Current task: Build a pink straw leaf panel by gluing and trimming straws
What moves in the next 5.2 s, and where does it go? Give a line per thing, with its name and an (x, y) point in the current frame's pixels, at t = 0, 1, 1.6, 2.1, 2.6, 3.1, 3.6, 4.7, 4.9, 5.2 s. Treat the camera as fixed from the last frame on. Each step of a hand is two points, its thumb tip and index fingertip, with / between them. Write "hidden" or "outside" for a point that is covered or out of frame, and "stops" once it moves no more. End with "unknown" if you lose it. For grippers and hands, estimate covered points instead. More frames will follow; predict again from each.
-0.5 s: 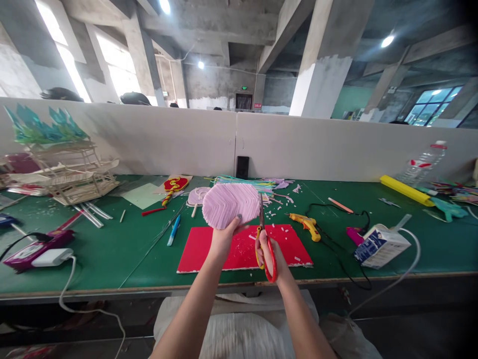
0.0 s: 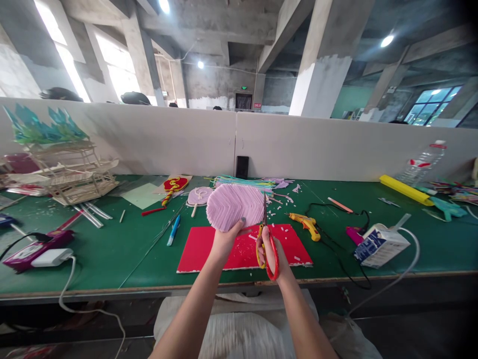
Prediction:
pink straw leaf panel: (235, 206) (235, 208) (238, 209) (238, 210) (234, 209) (233, 210) (238, 211) (231, 210) (225, 212) (225, 216)
scissors with red and yellow handles: (266, 242) (267, 242) (268, 243) (269, 243) (267, 241) (265, 242) (268, 242) (273, 241) (279, 238) (288, 236)
left hand: (244, 219)/(237, 209) (245, 220)/(236, 208) (246, 223)/(238, 212) (246, 223)/(239, 212) (242, 221)/(233, 208) (242, 222)/(234, 210) (245, 226)/(237, 211) (238, 222)/(232, 212) (230, 222)/(223, 215) (227, 222)/(222, 217)
right hand: (264, 227)/(259, 246) (266, 227)/(261, 246) (266, 227)/(261, 249) (263, 229)/(263, 250) (267, 228)/(262, 248) (266, 229)/(259, 247) (268, 227)/(262, 248) (266, 229)/(270, 249) (269, 234)/(278, 247) (285, 239)/(289, 241)

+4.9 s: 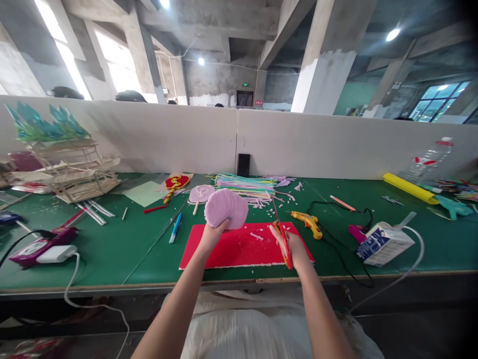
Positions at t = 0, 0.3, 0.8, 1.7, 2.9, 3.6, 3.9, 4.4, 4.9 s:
pink straw leaf panel: (226, 209) (227, 213) (224, 211) (226, 214) stops
scissors with red and yellow handles: (281, 236) (290, 234) (295, 238) stops
left hand: (232, 220)/(224, 213) (228, 220)/(224, 214) (222, 217)/(220, 213) (224, 219)/(222, 215) (229, 223)/(226, 219) (226, 221)/(225, 218) (231, 224)/(231, 219) (232, 221)/(229, 216) (231, 219)/(230, 212)
right hand: (271, 232)/(280, 245) (286, 237)/(291, 239) (246, 247)/(240, 251) (250, 215)/(249, 220) (250, 216)/(248, 214) (250, 215)/(249, 220) (247, 218)/(247, 223) (252, 216)/(250, 219) (297, 243)/(299, 239)

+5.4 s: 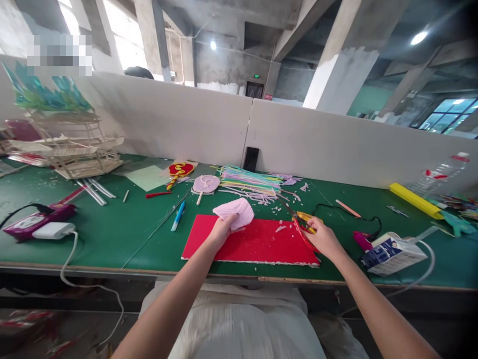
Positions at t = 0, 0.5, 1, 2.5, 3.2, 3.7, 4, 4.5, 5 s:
scissors with red and yellow handles: (300, 224) (285, 231) (279, 230) (277, 233) stops
right hand: (299, 229)/(307, 228) (281, 236)/(290, 231) (280, 240)/(285, 231) (281, 242)/(285, 233) (277, 241)/(284, 230) (276, 240)/(283, 228) (277, 239)/(283, 227) (275, 241)/(283, 230) (275, 243)/(283, 233)

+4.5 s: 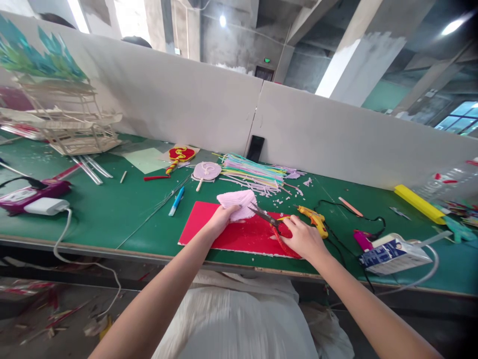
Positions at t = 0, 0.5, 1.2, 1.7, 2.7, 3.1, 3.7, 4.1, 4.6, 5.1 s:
pink straw leaf panel: (238, 204) (237, 205) (237, 204) (236, 202) (238, 204) (244, 203) (244, 208) stops
scissors with red and yellow handles: (276, 223) (275, 224) (276, 225) (295, 221) (305, 228) stops
right hand: (275, 233)/(283, 223) (274, 235)/(283, 226) (274, 234)/(282, 228) (297, 225)/(303, 226) (271, 200)/(265, 198) (258, 203)/(256, 202) (259, 204)/(257, 205) (260, 206)/(258, 202) stops

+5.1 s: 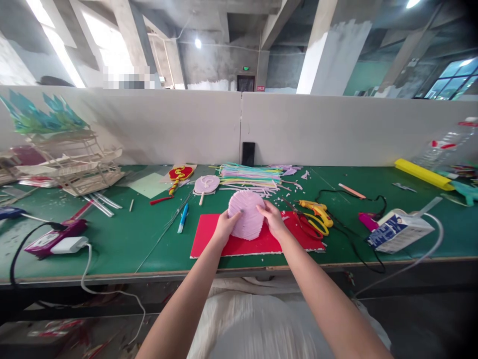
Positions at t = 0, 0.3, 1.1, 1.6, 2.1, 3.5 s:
pink straw leaf panel: (246, 214) (246, 213) (245, 211) (258, 196) (253, 200) (251, 208)
left hand: (244, 211)/(240, 211) (242, 210)/(241, 209) (228, 203)/(237, 206) (243, 212)/(244, 210) (217, 200)/(237, 206) (238, 209)/(239, 208)
right hand: (257, 206)/(257, 202) (258, 205)/(256, 203) (259, 205)/(257, 204) (271, 198)/(270, 198) (266, 200)/(265, 200) (269, 199)/(266, 200)

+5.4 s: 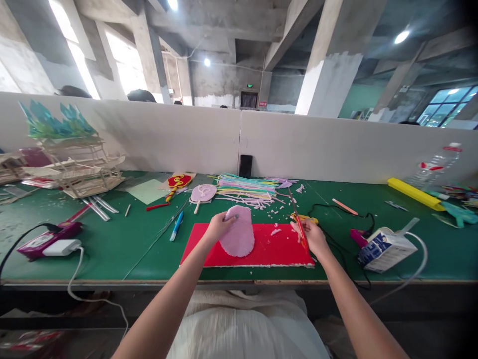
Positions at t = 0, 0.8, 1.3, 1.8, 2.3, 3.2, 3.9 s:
pink straw leaf panel: (237, 231) (239, 216) (242, 218) (242, 219) (243, 220) stops
scissors with red and yellow handles: hidden (271, 228) (271, 230) (270, 230) (270, 229) (275, 231) (295, 228)
left hand: (239, 217)/(235, 219) (234, 200)/(233, 201) (238, 202)/(236, 204) (239, 204)/(237, 206) (240, 205)/(237, 208) (239, 208)/(237, 210) (243, 210)/(241, 211)

